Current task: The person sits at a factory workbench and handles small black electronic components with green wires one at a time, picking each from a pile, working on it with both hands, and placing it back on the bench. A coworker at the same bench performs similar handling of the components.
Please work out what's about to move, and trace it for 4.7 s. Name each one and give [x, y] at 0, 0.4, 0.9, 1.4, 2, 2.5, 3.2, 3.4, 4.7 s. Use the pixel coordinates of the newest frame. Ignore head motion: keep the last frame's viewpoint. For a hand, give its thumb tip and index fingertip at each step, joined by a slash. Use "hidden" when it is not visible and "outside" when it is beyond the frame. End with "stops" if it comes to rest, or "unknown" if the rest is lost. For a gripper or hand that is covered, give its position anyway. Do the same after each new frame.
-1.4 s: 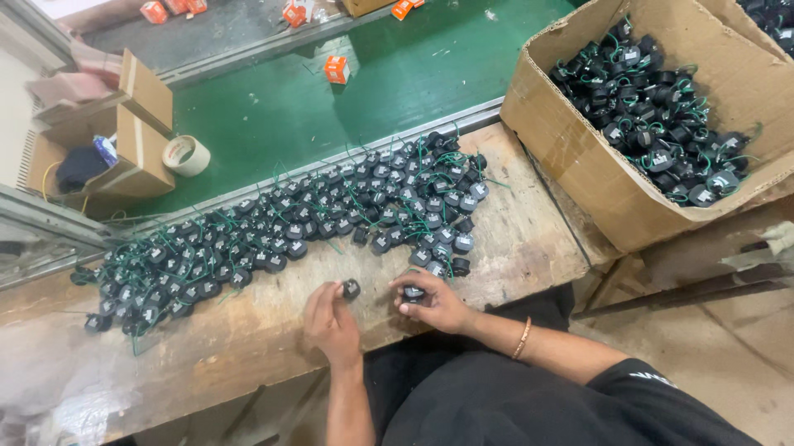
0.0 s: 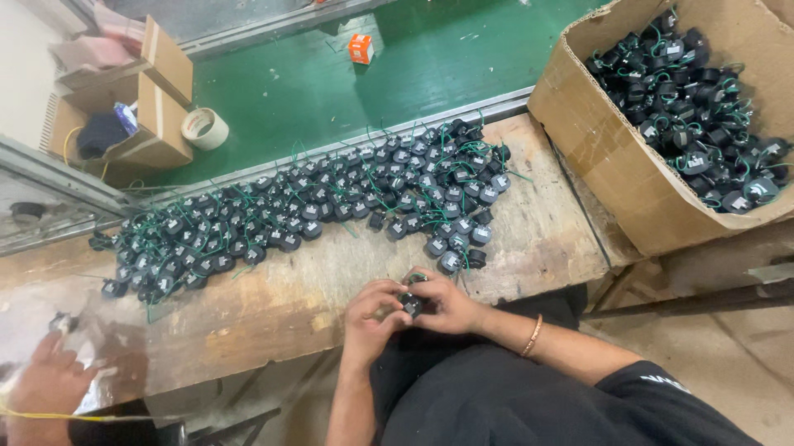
bunch of black components with green wires: [414, 297] [425, 299] [426, 306] [423, 319] [427, 310] [431, 303] [425, 316] [422, 316] [422, 285]
black round component with green wire: [411, 305] [424, 303] [427, 310] [423, 322] [427, 314] [432, 304] [432, 317] [432, 317] hidden
black round component with green wire: hidden hidden hidden hidden [355, 304] [406, 297] [414, 318] [411, 317] hidden
black round component with green wire: hidden hidden hidden hidden [354, 298] [354, 298] [354, 298] [354, 298] [338, 307]
left hand: [408, 316]/[397, 308] [358, 267]/[346, 266] [294, 228]/[261, 213] [394, 267]/[381, 242] [342, 288]/[334, 275] [395, 286]/[387, 283] [410, 310]/[396, 309] [357, 318]/[349, 317] [329, 303]/[324, 297]
right hand: [410, 324]/[402, 303] [411, 324]/[414, 301] [408, 332]/[418, 311] [405, 343]/[416, 322] [405, 332]/[418, 312] [413, 327]/[405, 285] [409, 334]/[406, 312] [413, 333]/[406, 312] [424, 294]/[406, 278]

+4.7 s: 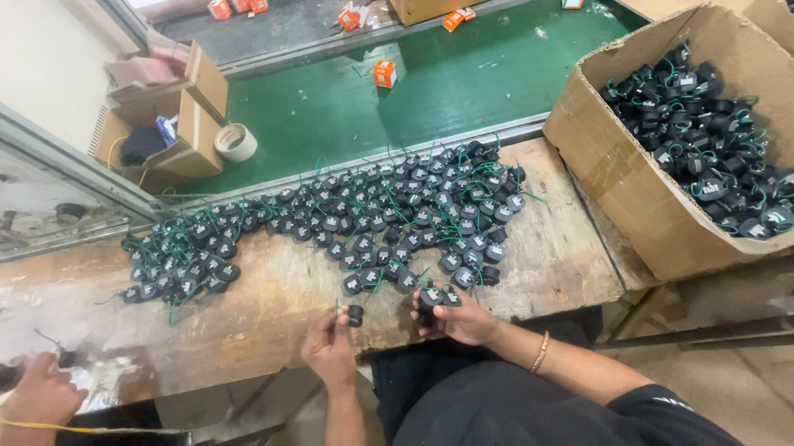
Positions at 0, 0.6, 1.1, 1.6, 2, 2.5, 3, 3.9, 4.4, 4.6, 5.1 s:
black round component with green wire: [355, 316] [417, 320] [418, 327] [427, 314] [428, 307] hidden hidden hidden hidden hidden hidden
black round component with green wire: [352, 284] [352, 284] [352, 284] [348, 291] [345, 295] [413, 292] [416, 321] stops
black round component with green wire: [350, 261] [350, 261] [350, 261] [350, 261] [350, 261] [350, 261] [350, 261] [350, 261] [350, 261] [350, 261] [339, 281]
left hand: [343, 314]/[339, 309] [403, 316]/[402, 310] [403, 317]/[392, 316] [369, 290]/[361, 272] [340, 292]/[335, 291] [420, 298]/[413, 285] [418, 313]/[405, 314] [362, 293]/[349, 285] [360, 284]/[339, 266] [371, 290]/[359, 263] [339, 286]/[336, 284]
right hand: [437, 310]/[420, 293] [432, 321]/[418, 297] [432, 326]/[420, 305] [443, 312]/[427, 291] [442, 309]/[427, 285] [434, 315]/[425, 280] [429, 328]/[421, 292] [434, 314]/[419, 281] stops

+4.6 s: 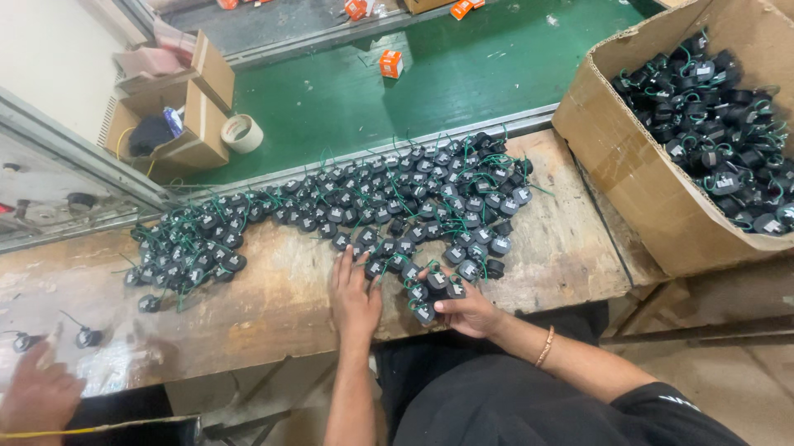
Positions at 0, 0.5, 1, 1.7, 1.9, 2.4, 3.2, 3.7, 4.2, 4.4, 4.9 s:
bunch of black components with green wires: [434, 295] [433, 296] [432, 295] [430, 291] [434, 293] [436, 294] [433, 293] [431, 301] [429, 308] [463, 294] outside
black round component with green wire: [355, 251] [344, 273] [343, 288] [370, 310] [419, 302] [425, 301] [423, 304] hidden hidden hidden hidden
left hand: [376, 282]/[364, 255] [344, 278]/[341, 276] [336, 281]/[338, 275] [359, 300]/[355, 295] [407, 283]/[411, 275] [415, 289]/[419, 280] [420, 298]/[409, 290] [384, 298]/[366, 270] [387, 294]/[368, 269] [387, 289]/[369, 275] [390, 295]/[370, 264]
right hand: [437, 307]/[423, 275] [438, 308]/[422, 277] [436, 306]/[421, 276] [441, 299]/[420, 269] [436, 306]/[416, 274] [439, 303]/[422, 272] [436, 309]/[420, 274] [442, 309]/[420, 273] [432, 324]/[414, 287] [460, 310]/[448, 271] outside

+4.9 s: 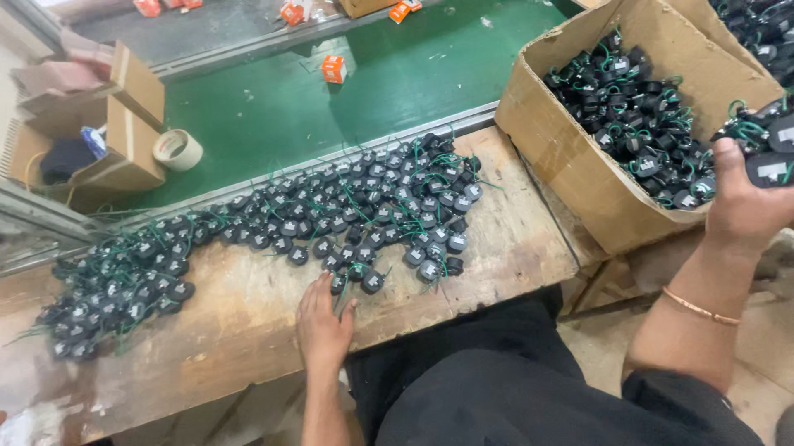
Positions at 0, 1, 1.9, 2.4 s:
black round component with green wire: [337, 282] [346, 301] [368, 327] [407, 314]
left hand: [353, 303]/[329, 274] [359, 303]/[341, 284] [370, 321]/[363, 316] [395, 320]/[392, 313]
right hand: [712, 147]/[762, 114] [604, 169]/[610, 159] [442, 319]/[433, 289] [412, 334]/[406, 315]

